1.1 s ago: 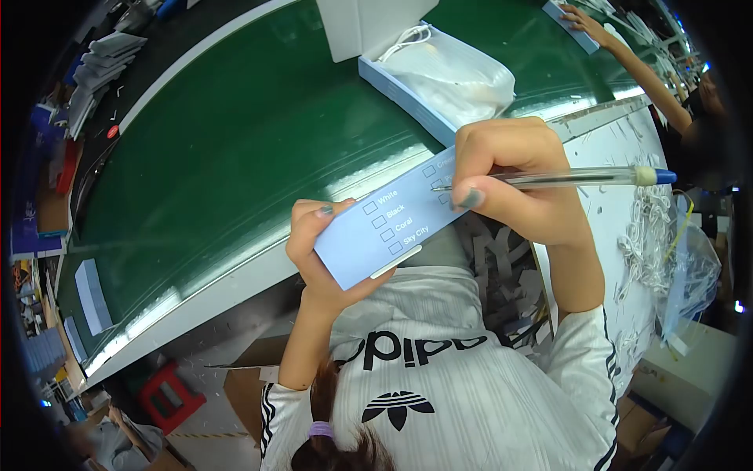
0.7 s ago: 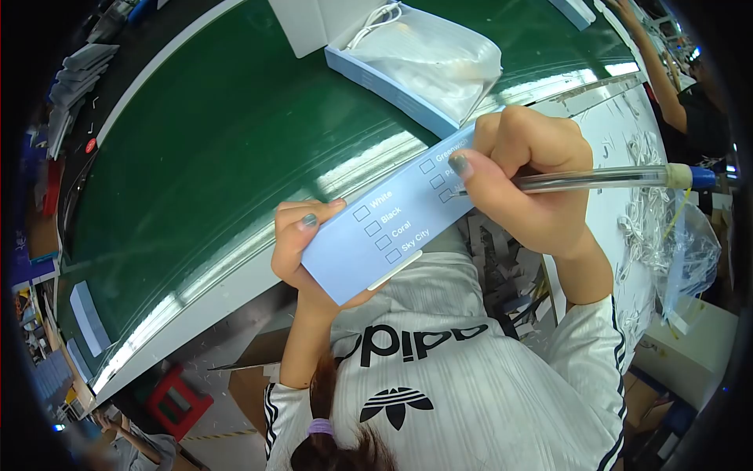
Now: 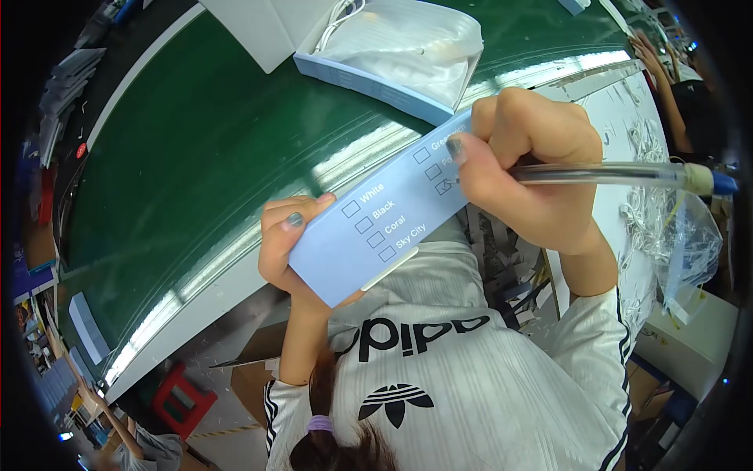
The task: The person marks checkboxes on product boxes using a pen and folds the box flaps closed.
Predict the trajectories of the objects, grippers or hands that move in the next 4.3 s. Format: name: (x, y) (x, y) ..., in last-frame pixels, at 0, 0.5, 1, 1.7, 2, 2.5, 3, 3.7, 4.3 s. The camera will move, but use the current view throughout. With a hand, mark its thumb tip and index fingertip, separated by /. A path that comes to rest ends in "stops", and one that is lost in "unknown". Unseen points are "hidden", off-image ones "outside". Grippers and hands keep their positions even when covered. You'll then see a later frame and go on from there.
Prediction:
light blue cardboard box: (381, 212) (99, 230) (71, 293) stops
light blue cardboard box: (388, 59) (388, 59) (398, 114) (404, 165) (400, 189) (398, 193) (411, 175) (450, 154) (425, 166)
clear pen with blue cap: (602, 175) (492, 37) (517, 121) (545, 23) (592, 90) (488, 187) (553, 123) (643, 209) (606, 206)
left hand: (381, 250)/(295, 212) (176, 250)/(128, 246) (245, 140)/(192, 86) (292, 68)/(272, 50) (282, 91)/(285, 43) (318, 220)/(340, 175) (357, 241)/(366, 189) (445, 216)/(350, 143) (455, 220)/(498, 218)
right hand: (466, 150)/(518, 170) (447, 6)/(460, 10) (491, 102)/(506, 91) outside (540, 32)/(534, 36) (444, 198)/(471, 170) (510, 90)/(503, 106) (641, 126)/(650, 121) (612, 138)/(621, 126)

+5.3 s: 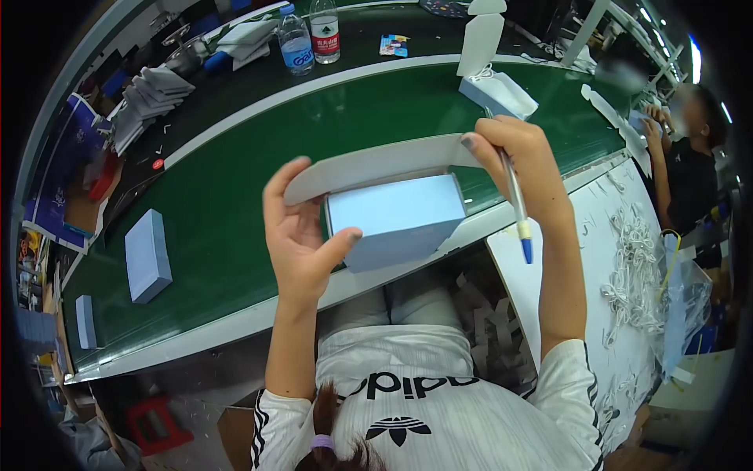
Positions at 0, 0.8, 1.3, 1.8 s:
clear pen with blue cap: (513, 188) (482, 230) (450, 263) (520, 226)
left hand: (362, 232)/(304, 166) (367, 232)/(338, 167) (383, 235)/(315, 199) (371, 260)/(355, 204)
right hand: (473, 142)/(478, 152) (435, 202)/(474, 203) (424, 234)/(454, 241) (480, 194)/(483, 193)

